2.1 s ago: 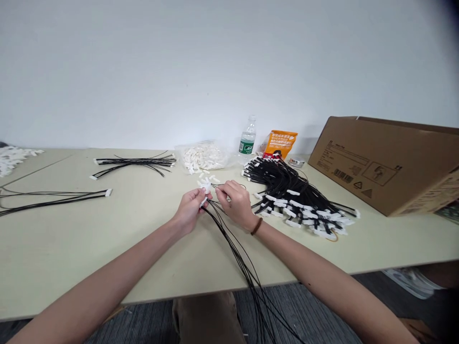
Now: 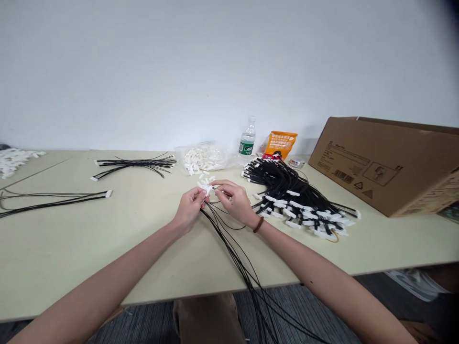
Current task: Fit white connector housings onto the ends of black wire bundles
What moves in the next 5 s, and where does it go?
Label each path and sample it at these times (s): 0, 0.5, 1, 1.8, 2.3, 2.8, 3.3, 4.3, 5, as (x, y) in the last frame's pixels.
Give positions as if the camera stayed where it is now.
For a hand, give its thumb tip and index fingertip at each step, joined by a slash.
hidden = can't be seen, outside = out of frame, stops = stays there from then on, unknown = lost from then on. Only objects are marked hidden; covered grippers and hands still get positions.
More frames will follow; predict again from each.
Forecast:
left hand: (209, 192)/(209, 199) (209, 193)/(209, 200) (203, 187)/(205, 195) (197, 180)/(200, 187) (203, 183)/(205, 190) (193, 182)/(196, 189) (202, 186)/(204, 194) (199, 186)/(201, 192) (205, 189)/(207, 197)
right hand: (218, 192)/(214, 198) (217, 192)/(213, 199) (215, 197)/(206, 191) (216, 199)/(208, 202) (210, 203)/(203, 203) (241, 168)/(238, 171) (230, 178)/(228, 178) (220, 189)/(218, 192) (218, 192)/(218, 194)

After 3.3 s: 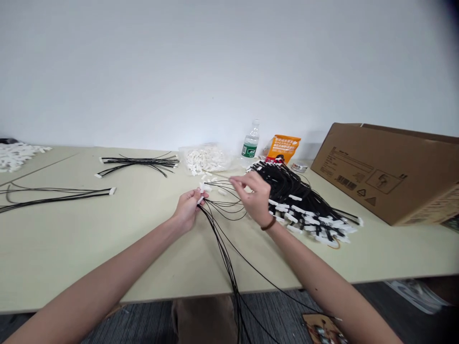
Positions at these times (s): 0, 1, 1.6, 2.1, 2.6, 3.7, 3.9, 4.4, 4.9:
left hand: (204, 186)/(206, 193) (202, 185)/(204, 192) (208, 189)/(210, 197) (214, 191)/(213, 201) (206, 186)/(206, 195) stops
right hand: (234, 179)/(232, 179) (223, 190)/(221, 192) (221, 192)/(220, 194) (222, 195)/(216, 197) (214, 205)/(206, 202) (265, 161)/(263, 162) (224, 191)/(224, 195) (220, 195)/(221, 200) (222, 194)/(223, 199)

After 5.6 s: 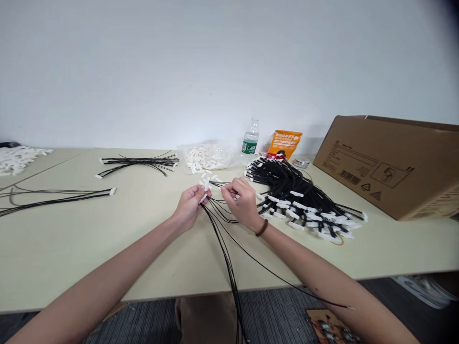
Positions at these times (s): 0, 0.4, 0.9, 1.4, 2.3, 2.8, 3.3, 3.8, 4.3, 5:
right hand: (224, 187)/(228, 198) (224, 187)/(225, 197) (222, 190)/(222, 199) (218, 192)/(218, 198) (219, 192)/(218, 201) (213, 202)/(205, 193) (216, 196)/(216, 198) (221, 193)/(218, 194) (214, 206)/(204, 200) (212, 203)/(209, 202)

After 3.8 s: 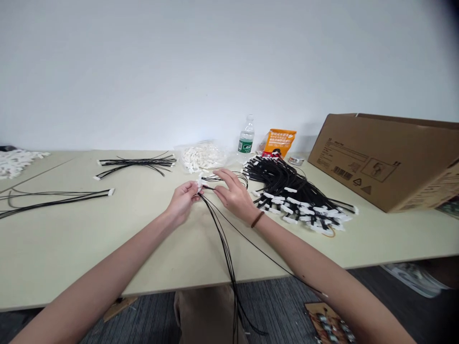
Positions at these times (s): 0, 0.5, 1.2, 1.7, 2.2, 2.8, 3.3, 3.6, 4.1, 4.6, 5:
black wire bundle with white connectors: (213, 213) (212, 214) (212, 215) (211, 215) (211, 210) (214, 204) (215, 200) (216, 193) (214, 200) (205, 214) (206, 215)
left hand: (202, 184)/(203, 188) (204, 186)/(202, 187) (207, 187)/(206, 189) (207, 186)/(207, 188) (198, 182)/(197, 182) (191, 181)/(191, 181) (190, 180)/(191, 182) (190, 178)/(191, 182) (193, 181)/(195, 184) (195, 187)/(198, 186) (198, 188)/(200, 187)
right hand: (217, 191)/(215, 193) (211, 204)/(201, 199) (209, 201)/(205, 201) (208, 201)/(205, 199) (211, 201)/(199, 196) (218, 189)/(206, 185) (228, 176)/(221, 173) (237, 167)/(234, 165) (252, 156)/(245, 151) (223, 182)/(218, 181) (213, 193)/(214, 195)

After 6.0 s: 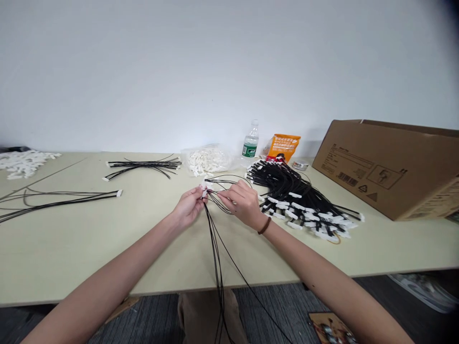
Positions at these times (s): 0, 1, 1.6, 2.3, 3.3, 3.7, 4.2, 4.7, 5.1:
left hand: (205, 188)/(207, 188) (205, 188)/(206, 187) (212, 190)/(212, 194) (215, 191)/(215, 195) (210, 192)/(212, 194) (207, 189)/(207, 192) (205, 189)/(206, 190) stops
right hand: (219, 196)/(220, 198) (222, 195)/(221, 196) (217, 199)/(217, 201) (217, 200)/(217, 203) (212, 208)/(209, 208) (224, 187)/(220, 189) (234, 182)/(232, 185) (219, 197)/(224, 204) (219, 198)/(225, 204)

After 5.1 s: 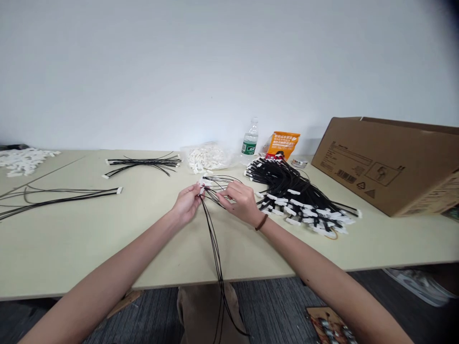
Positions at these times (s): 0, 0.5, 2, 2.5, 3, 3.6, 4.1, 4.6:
left hand: (202, 184)/(205, 185) (203, 184)/(204, 185) (210, 186)/(210, 190) (211, 186)/(212, 192) (211, 187)/(211, 192) (205, 183)/(206, 187) stops
right hand: (218, 194)/(224, 201) (218, 194)/(223, 200) (215, 192)/(218, 200) (214, 194)/(217, 200) (213, 194)/(218, 200) (213, 202)/(207, 201) stops

